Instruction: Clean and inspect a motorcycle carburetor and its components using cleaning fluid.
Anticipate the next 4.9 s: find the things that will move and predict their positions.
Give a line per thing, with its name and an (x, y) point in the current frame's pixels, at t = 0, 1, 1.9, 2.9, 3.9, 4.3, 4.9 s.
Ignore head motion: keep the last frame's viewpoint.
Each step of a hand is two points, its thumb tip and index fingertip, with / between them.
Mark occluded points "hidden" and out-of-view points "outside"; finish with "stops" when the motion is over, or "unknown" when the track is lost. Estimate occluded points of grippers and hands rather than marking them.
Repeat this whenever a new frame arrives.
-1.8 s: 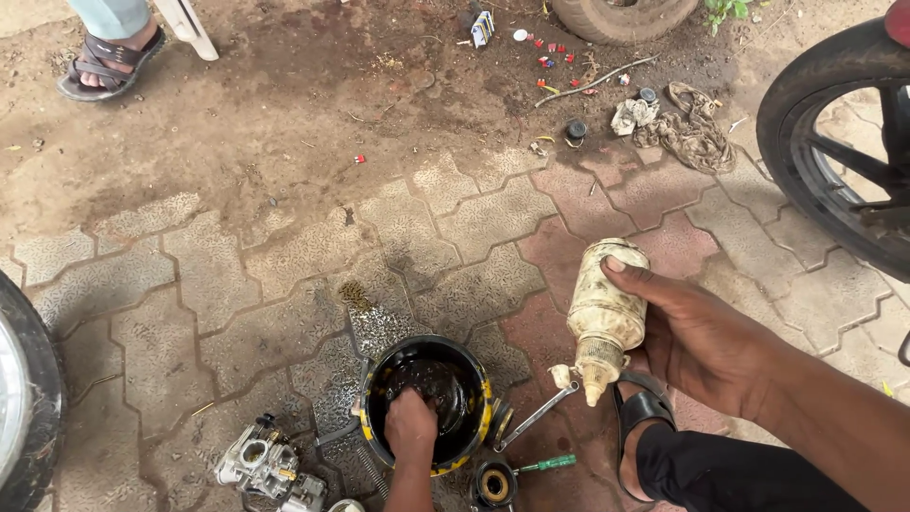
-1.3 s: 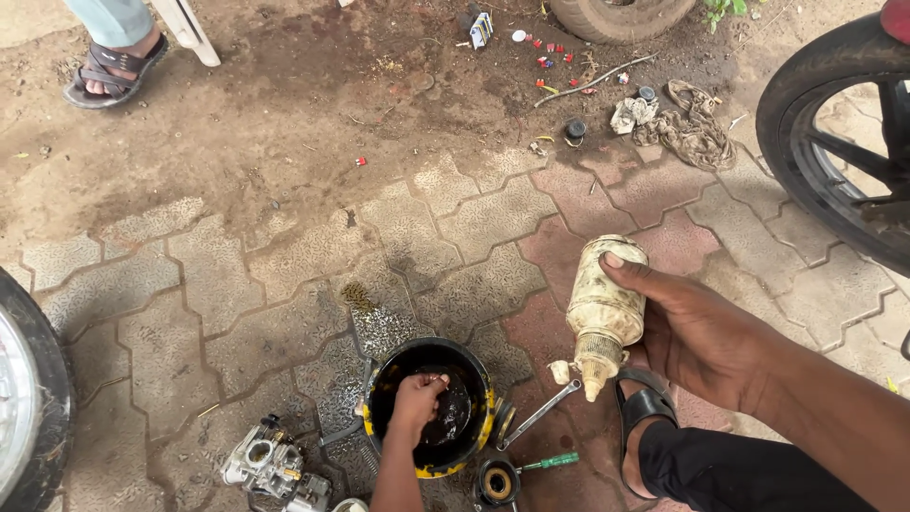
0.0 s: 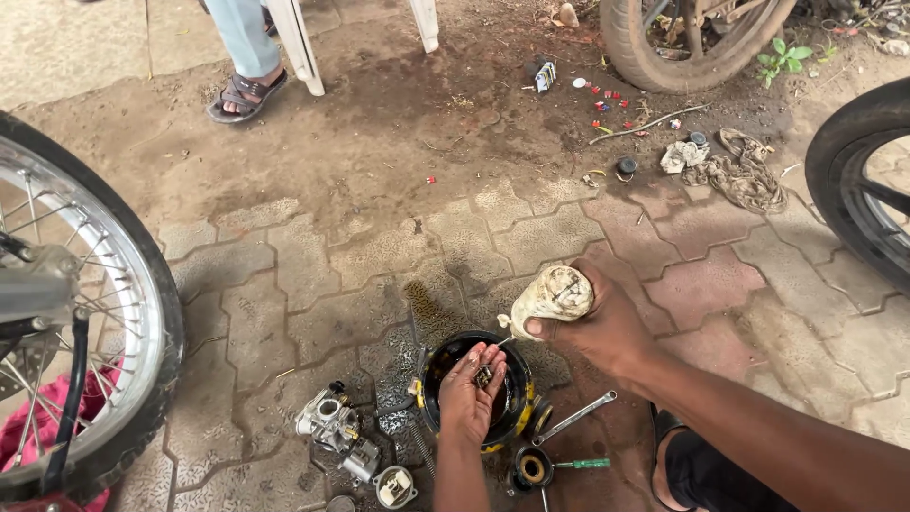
dirty white squeeze bottle: (549, 300) (533, 314) (529, 320) (523, 326) (523, 328) (521, 328) (530, 314)
left hand: (471, 352)/(484, 347) (467, 354)/(484, 351) (474, 355)/(489, 355) (474, 365)/(493, 364) (468, 370)/(488, 374) (467, 367)/(487, 367) (481, 375)/(489, 359)
right hand: (528, 327)/(542, 288) (509, 349)/(534, 311) (507, 360)/(526, 318) (503, 368)/(518, 321) (503, 371)/(525, 326) (502, 372)/(517, 317) (507, 356)/(528, 312)

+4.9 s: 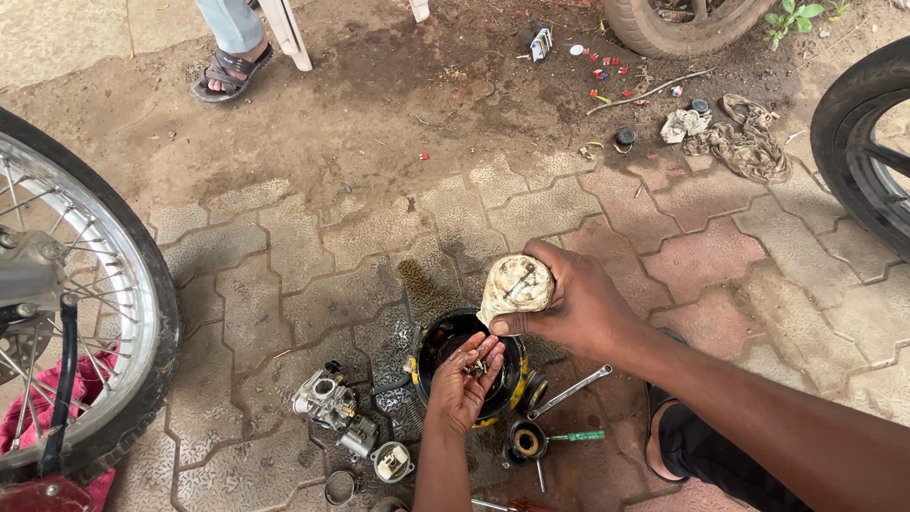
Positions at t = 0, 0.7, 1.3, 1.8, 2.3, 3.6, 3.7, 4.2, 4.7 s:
dirty white squeeze bottle: (516, 289) (524, 292) (583, 238) (635, 266) (620, 247) (615, 245) (615, 244) (613, 249) (613, 254)
black and yellow bowl: (471, 367) (471, 367) (471, 367) (471, 367) (471, 367) (460, 319) (463, 316) (468, 325) (470, 351)
left hand: (474, 351)/(482, 335) (483, 340)/(489, 328) (472, 313)/(487, 303) (443, 366)/(451, 364) (405, 403)/(429, 421) (440, 369)/(448, 378) (446, 366)/(453, 383) (449, 372)/(452, 392) (456, 392)/(462, 411)
right hand: (493, 331)/(514, 286) (505, 315)/(517, 282) (580, 230)/(579, 235) (650, 227)/(619, 253) (628, 198)/(602, 227) (627, 198)/(601, 225) (626, 196)/(599, 226) (626, 200)/(599, 229) (618, 209)/(595, 233)

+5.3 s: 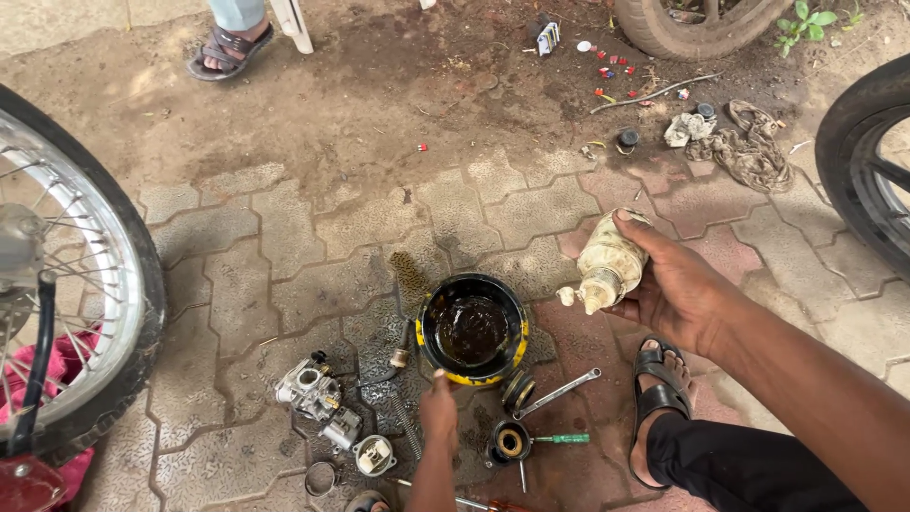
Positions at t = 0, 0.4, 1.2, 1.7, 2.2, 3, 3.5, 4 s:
dirty white squeeze bottle: (611, 260) (606, 258) (614, 277) (609, 280) (603, 281) (588, 298) (456, 463) (460, 437)
left hand: (441, 374)/(451, 384) (389, 407)/(396, 398) (403, 380)/(405, 378) (403, 384)/(404, 385) (331, 377)/(367, 345) (442, 271)/(428, 242) outside (72, 286)/(61, 276)
right hand: (620, 216)/(594, 236) (614, 215)/(589, 240) (615, 232)/(596, 256) (608, 232)/(590, 260) (614, 236)/(589, 262) (594, 266)/(580, 296) (450, 453)/(452, 462) (463, 413)/(450, 449)

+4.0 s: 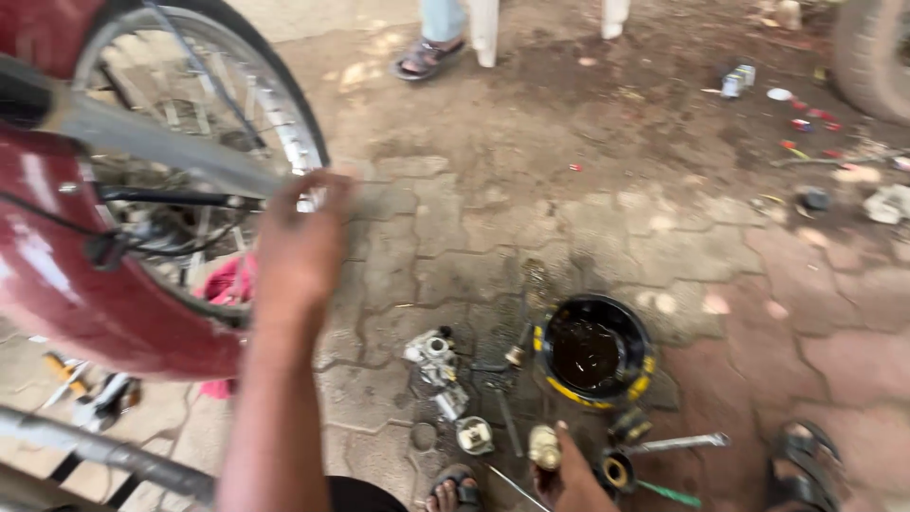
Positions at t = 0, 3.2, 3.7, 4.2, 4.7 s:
dirty white squeeze bottle: (545, 448) (544, 421) stops
left hand: (340, 181)/(321, 179) (481, 249)/(455, 226) (485, 254)/(459, 232) (443, 240)/(414, 230) (437, 308)/(413, 301)

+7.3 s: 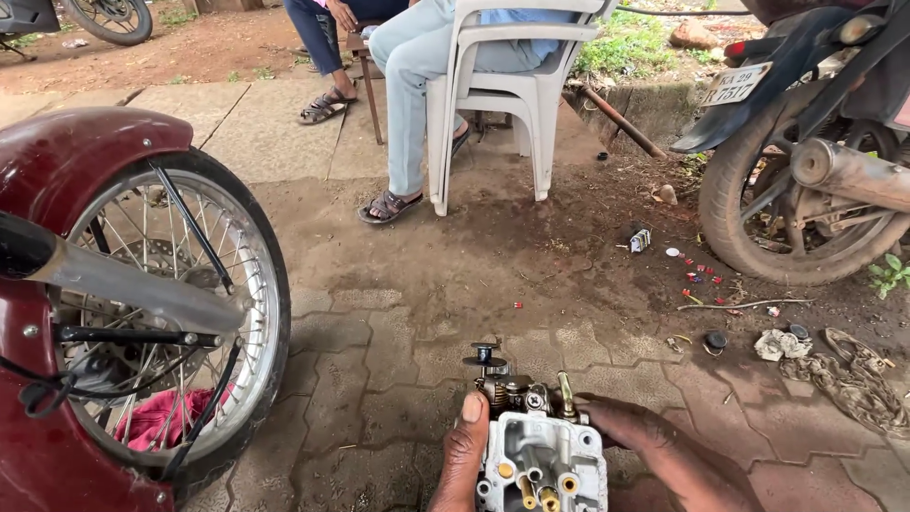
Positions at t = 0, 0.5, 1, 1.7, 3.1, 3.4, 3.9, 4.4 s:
right hand: (584, 419)/(559, 404) (607, 478)/(594, 400) (607, 503)/(598, 408) (589, 506)/(600, 398) outside/(606, 416) outside/(607, 419) outside/(607, 416) outside/(603, 416)

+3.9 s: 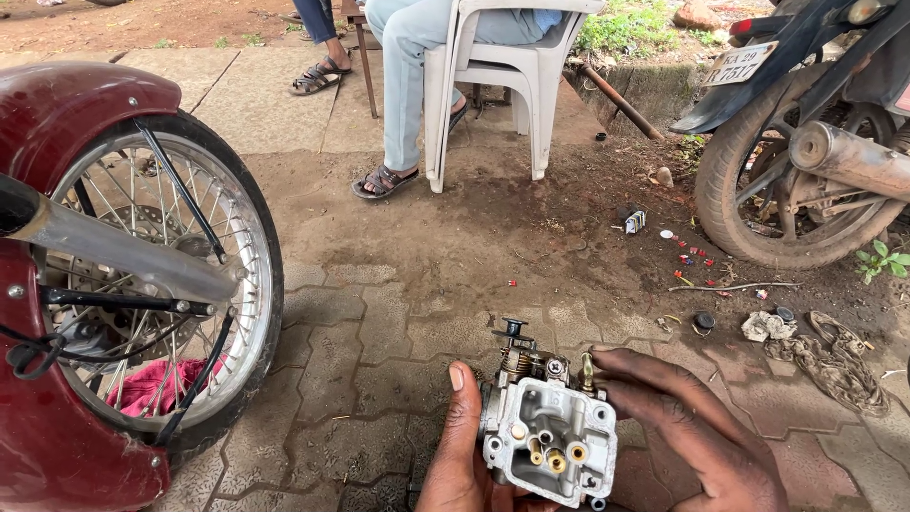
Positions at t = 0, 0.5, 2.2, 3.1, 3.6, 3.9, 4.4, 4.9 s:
silver carburetor body: (550, 431) (549, 433) (522, 458) (527, 405) (496, 403) (498, 413) (500, 412) (384, 340)
right hand: (618, 504)/(607, 388) (603, 500)/(603, 389) (565, 508)/(557, 436) (563, 492)/(582, 464) outside/(535, 506) outside outside (641, 498)/(655, 451)

